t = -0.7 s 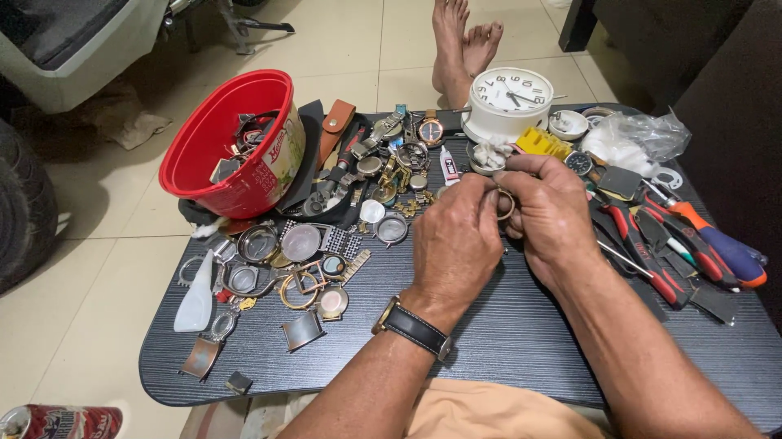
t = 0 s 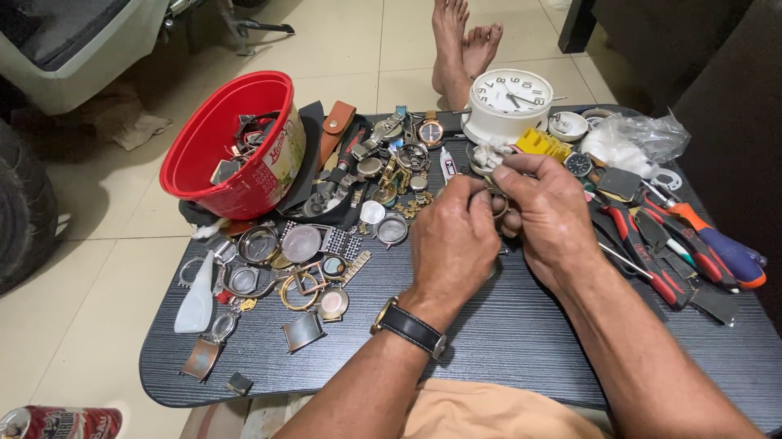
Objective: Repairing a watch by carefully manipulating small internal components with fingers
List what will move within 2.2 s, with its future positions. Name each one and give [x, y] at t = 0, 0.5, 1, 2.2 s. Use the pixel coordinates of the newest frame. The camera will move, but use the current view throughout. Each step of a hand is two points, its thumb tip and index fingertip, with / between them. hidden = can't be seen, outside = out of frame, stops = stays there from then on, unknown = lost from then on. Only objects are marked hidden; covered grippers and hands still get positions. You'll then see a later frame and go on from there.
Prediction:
round metal watch case: [499, 202] [494, 198] [485, 199] [481, 194]
left hand: [479, 196]/[488, 194] [478, 198]/[489, 188] [457, 193]/[470, 181] [469, 192]/[474, 191]
right hand: [497, 171]/[505, 162] [496, 170]/[504, 164] [489, 177]/[498, 168] [484, 187]/[493, 168]

